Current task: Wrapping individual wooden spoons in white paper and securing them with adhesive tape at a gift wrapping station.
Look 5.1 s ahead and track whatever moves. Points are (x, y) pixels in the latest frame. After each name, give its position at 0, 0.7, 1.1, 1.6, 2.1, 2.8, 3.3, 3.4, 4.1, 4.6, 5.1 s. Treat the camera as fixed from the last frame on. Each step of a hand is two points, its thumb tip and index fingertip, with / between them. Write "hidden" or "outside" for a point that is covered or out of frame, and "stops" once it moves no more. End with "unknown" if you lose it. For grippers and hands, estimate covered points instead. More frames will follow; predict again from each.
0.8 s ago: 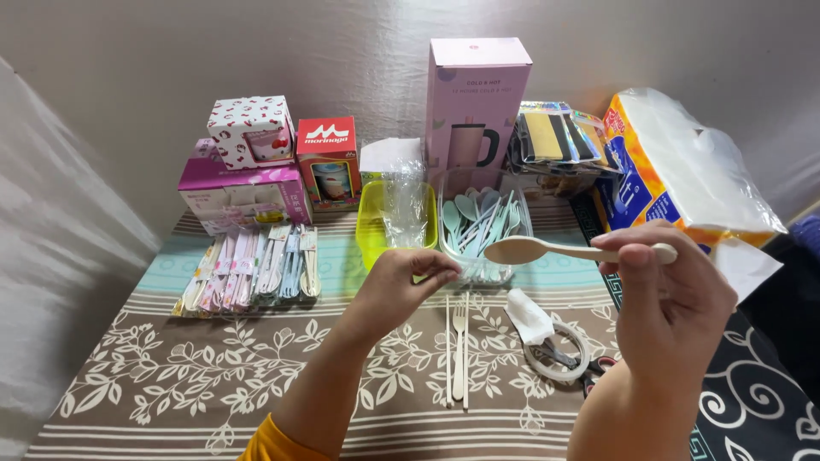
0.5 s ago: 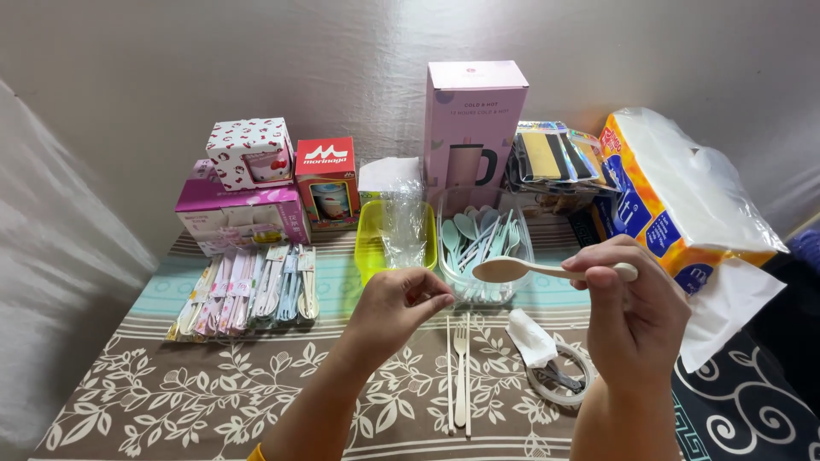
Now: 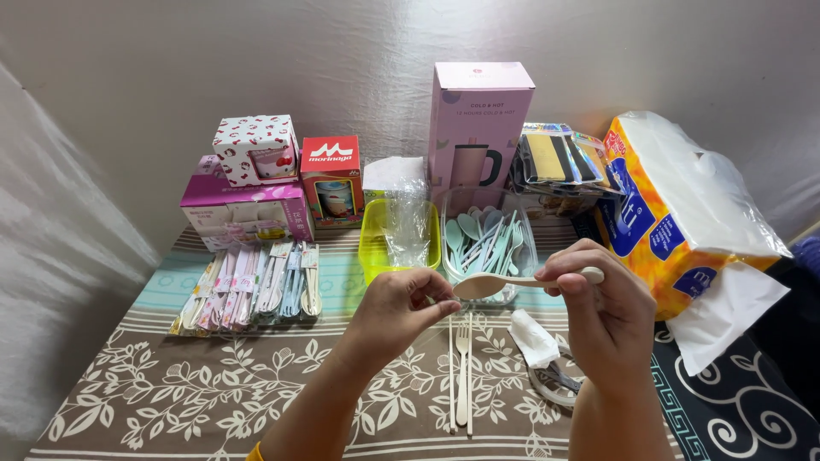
wooden spoon: (523, 282) (508, 276) (529, 263) (517, 274) (515, 278) (494, 280) (466, 276) (461, 280) (416, 303) (424, 310) (383, 278)
clear plastic sleeve: hidden hidden hidden (407, 327) (415, 313) (419, 314) (424, 331) (424, 334) (409, 328) (421, 328) (382, 296)
left hand: (462, 312)/(453, 305) (459, 307)/(464, 295) (444, 302)/(451, 280) (446, 305)/(439, 291) (439, 297)/(435, 285) (440, 292)/(446, 278) (457, 293)/(462, 280) (460, 294)/(465, 279) (453, 288)/(452, 253) (448, 290)/(454, 281) (390, 255)/(399, 248)
right hand: (567, 273)/(547, 280) (562, 258)/(533, 268) (594, 260)/(572, 261) (576, 269)/(553, 274) (584, 271)/(558, 275) (547, 268)/(522, 277) (509, 251)/(495, 235) (497, 253)/(512, 222) (452, 288)/(447, 274) (464, 268)/(468, 266) (502, 309)/(500, 305)

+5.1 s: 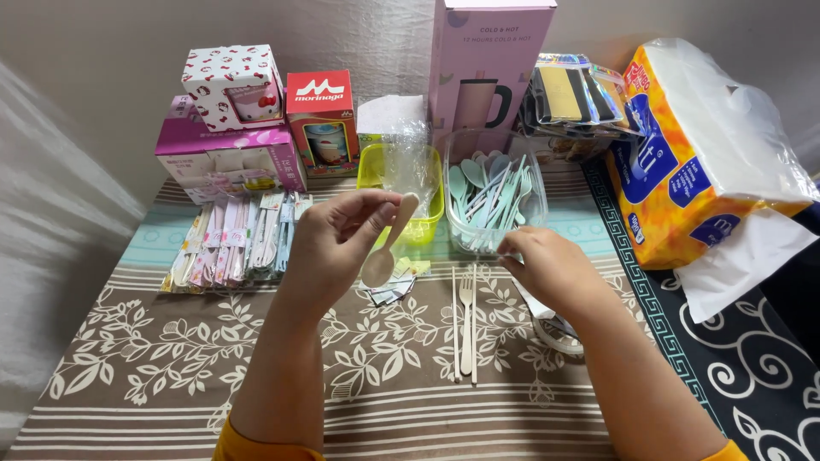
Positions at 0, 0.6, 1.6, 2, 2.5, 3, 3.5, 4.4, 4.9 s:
wooden spoon: (391, 239) (396, 259) (397, 349) (397, 349) (397, 349) (397, 349) (397, 349) (397, 349) (404, 351)
clear plastic sleeve: (384, 254) (387, 277) (404, 345) (404, 345) (404, 345) (404, 345) (404, 345) (402, 345) (399, 334)
wooden fork: (466, 324) (466, 324) (469, 309) (475, 308) (510, 271) (489, 266) (434, 226) (566, 168) (594, 206)
white tissue: (533, 300) (476, 307) (512, 268) (527, 266) (525, 279) (502, 293) (538, 325) (546, 310) (546, 310)
left hand: (392, 208)/(402, 200) (407, 218)/(417, 211) (481, 298)/(474, 302) (483, 303)/(477, 308) (483, 299)/(478, 308) (501, 263)/(489, 252) (425, 211)/(426, 219) (425, 338)/(429, 325) (435, 319)/(431, 317)
right hand: (509, 262)/(507, 258) (473, 293)/(473, 288) (491, 252)/(498, 247) (527, 233)/(509, 248) (533, 234)/(509, 246) (484, 271)/(482, 304) (510, 307)/(523, 304) (605, 177)/(621, 180) (630, 197)/(645, 202)

